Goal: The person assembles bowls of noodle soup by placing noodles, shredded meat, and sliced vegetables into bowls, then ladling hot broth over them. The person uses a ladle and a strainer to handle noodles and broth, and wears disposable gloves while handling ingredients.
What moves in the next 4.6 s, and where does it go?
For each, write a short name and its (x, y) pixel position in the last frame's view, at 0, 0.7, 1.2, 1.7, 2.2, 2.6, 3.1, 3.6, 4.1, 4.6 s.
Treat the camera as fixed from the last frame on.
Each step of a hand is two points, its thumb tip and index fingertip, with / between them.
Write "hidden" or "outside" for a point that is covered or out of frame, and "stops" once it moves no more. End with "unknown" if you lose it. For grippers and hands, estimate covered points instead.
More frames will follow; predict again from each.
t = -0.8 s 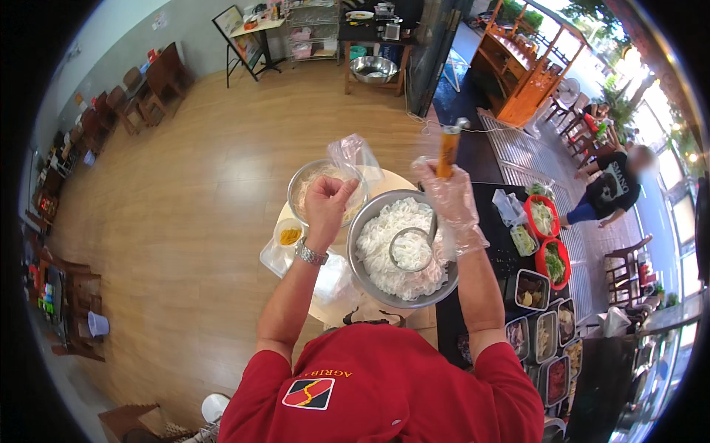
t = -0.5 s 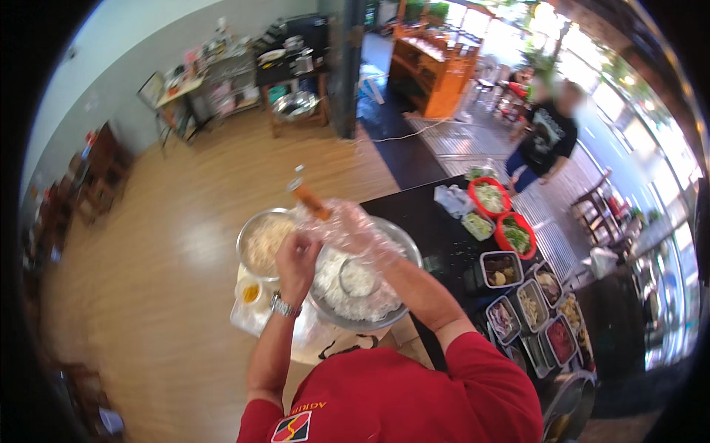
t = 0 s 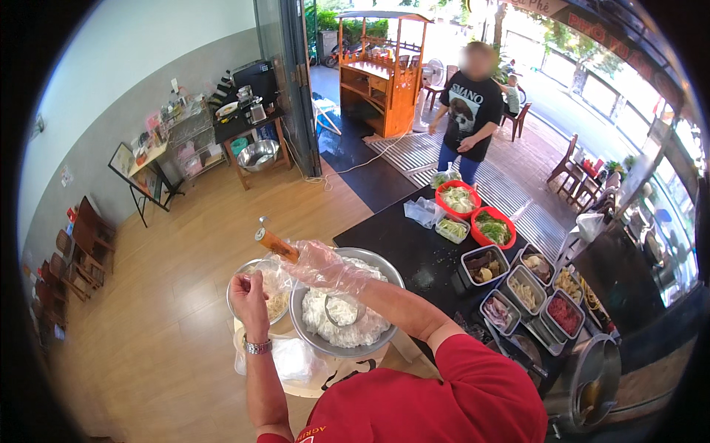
noodle strainer with wooden handle: (328, 288) (375, 263) (441, 331) (544, 374) (597, 400) (618, 384) (603, 371) stops
small clear plastic bag: (273, 277) (332, 216) (412, 286) (419, 373) (324, 401) (356, 383) (356, 393) (355, 402) (352, 413) (335, 414)
left hand: (259, 272)/(255, 281) (313, 247)/(315, 243) (379, 278)/(377, 286) (407, 374)/(409, 365) (328, 400)/(324, 402) (357, 375)/(349, 379) (342, 406)/(336, 406) (342, 408)/(337, 404) (343, 411)/(339, 402) (337, 410)/(333, 405)
right hand: (285, 265)/(289, 257) (339, 214)/(337, 217) (443, 274)/(449, 278) (572, 341)/(568, 348) (642, 386)/(632, 392) (656, 376)/(649, 381) (626, 359)/(621, 361) stops

